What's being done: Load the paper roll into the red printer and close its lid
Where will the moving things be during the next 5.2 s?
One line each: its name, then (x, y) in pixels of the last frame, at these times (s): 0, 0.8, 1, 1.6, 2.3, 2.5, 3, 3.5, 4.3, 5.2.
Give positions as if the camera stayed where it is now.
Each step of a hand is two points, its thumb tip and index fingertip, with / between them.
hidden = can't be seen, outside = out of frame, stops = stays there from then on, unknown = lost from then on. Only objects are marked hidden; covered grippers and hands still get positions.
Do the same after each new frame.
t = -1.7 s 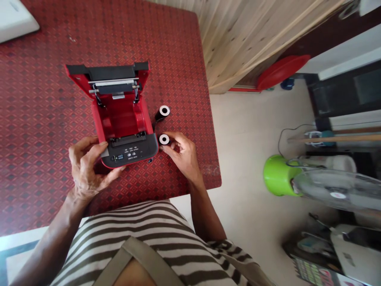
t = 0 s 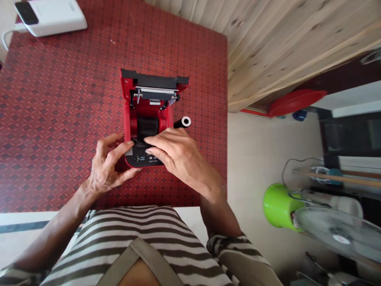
black paper roll with white end: (148, 126) (148, 126) (148, 126) (148, 126) (148, 126) (148, 126) (148, 126) (148, 126) hidden (204, 139)
left hand: (140, 166)/(132, 144) (151, 157)/(152, 101) (153, 172)/(152, 128) (144, 165)/(145, 139) (131, 162)/(126, 152) (133, 164)/(127, 149) (136, 165)/(127, 148) (138, 165)/(129, 146) (142, 165)/(132, 142) (140, 165)/(131, 142)
right hand: (143, 149)/(141, 147) (155, 147)/(144, 146) (158, 150)/(147, 148) (169, 149)/(163, 137) (171, 161)/(173, 141) (171, 162)/(174, 142) (175, 165)/(177, 144) (179, 157)/(176, 144) unknown

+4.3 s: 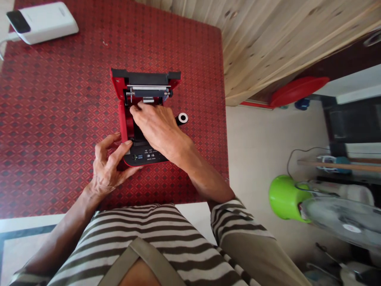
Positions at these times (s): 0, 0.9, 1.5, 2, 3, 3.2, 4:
black paper roll with white end: hidden (205, 134) (181, 146) stops
black paper roll with white end: (182, 119) (182, 119) (182, 119) (184, 118) (138, 125) (139, 127) (144, 121)
left hand: (141, 164)/(129, 142) (139, 164)/(128, 142) (137, 160)/(126, 141) (137, 161)/(127, 140) (139, 165)/(128, 142) (139, 164)/(130, 142) (125, 144)/(94, 78)

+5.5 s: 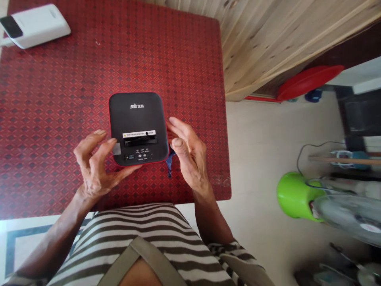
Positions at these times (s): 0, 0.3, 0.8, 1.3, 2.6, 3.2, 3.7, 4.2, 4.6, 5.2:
black paper roll with white end: (174, 147) (174, 147) (174, 147) (174, 147) (174, 147) (174, 147) (174, 147) (171, 143) (131, 123) (132, 123)
black paper roll with white end: (136, 121) (136, 121) (136, 121) (136, 121) hidden (186, 103) (169, 114) stops
left hand: (135, 159)/(117, 141) (131, 162)/(117, 149) (128, 159)/(116, 146) (132, 159)/(116, 143) (136, 164)/(115, 137) (136, 160)/(116, 136) (136, 162)/(116, 137) (135, 159)/(116, 136) (136, 162)/(118, 137) (136, 164)/(119, 138)
right hand: (169, 141)/(164, 119) (171, 142)/(164, 120) (173, 139)/(168, 117) (178, 135)/(172, 115) unknown

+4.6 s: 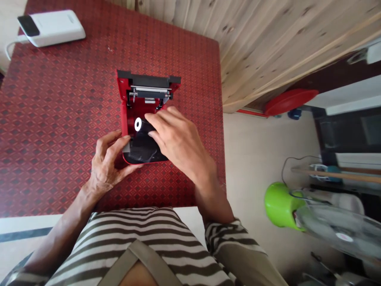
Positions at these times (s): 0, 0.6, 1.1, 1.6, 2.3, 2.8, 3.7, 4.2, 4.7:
left hand: (140, 163)/(127, 137) (141, 165)/(127, 138) (141, 149)/(108, 68) (151, 172)/(145, 113) (145, 159)/(144, 132) (128, 161)/(122, 147) (127, 160)/(125, 145) (129, 161)/(128, 146) (128, 159)/(126, 143)
right hand: (155, 129)/(141, 124) (143, 122)/(136, 126) (143, 138)/(137, 143) (154, 146)/(142, 148) (163, 145)/(155, 141) (160, 159)/(170, 143) (160, 159)/(166, 144) (161, 158)/(166, 144) (142, 118)/(134, 120)

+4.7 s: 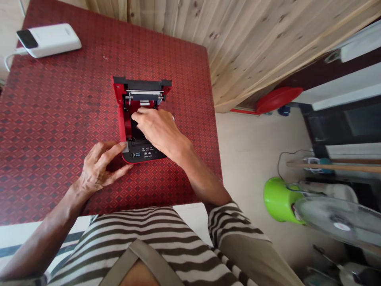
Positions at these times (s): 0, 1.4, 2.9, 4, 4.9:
black paper roll with white end: (138, 126) (168, 148) hidden hidden hidden
black paper roll with white end: (170, 120) (170, 120) (140, 124) stops
left hand: (128, 161)/(125, 144) (131, 161)/(122, 139) (131, 162)/(125, 141) (133, 115)/(112, 59) (142, 161)/(143, 133)
right hand: (139, 120)/(131, 123) (165, 152)/(164, 144) (147, 125)/(138, 128) (150, 141)/(139, 145) (154, 155)/(147, 148)

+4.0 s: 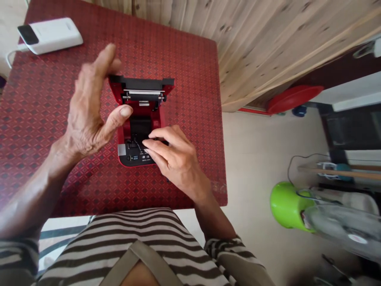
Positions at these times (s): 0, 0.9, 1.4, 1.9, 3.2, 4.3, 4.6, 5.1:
black paper roll with white end: (141, 126) (141, 126) (141, 126) (141, 126) (141, 126) (138, 122) (137, 118) (161, 122)
left hand: (128, 118)/(109, 56) (141, 163)/(141, 136) (136, 168)/(117, 137) (130, 167)/(123, 145) (131, 166)/(125, 148) (142, 165)/(124, 135) stops
right hand: (149, 144)/(137, 148) (151, 160)/(143, 152) unknown

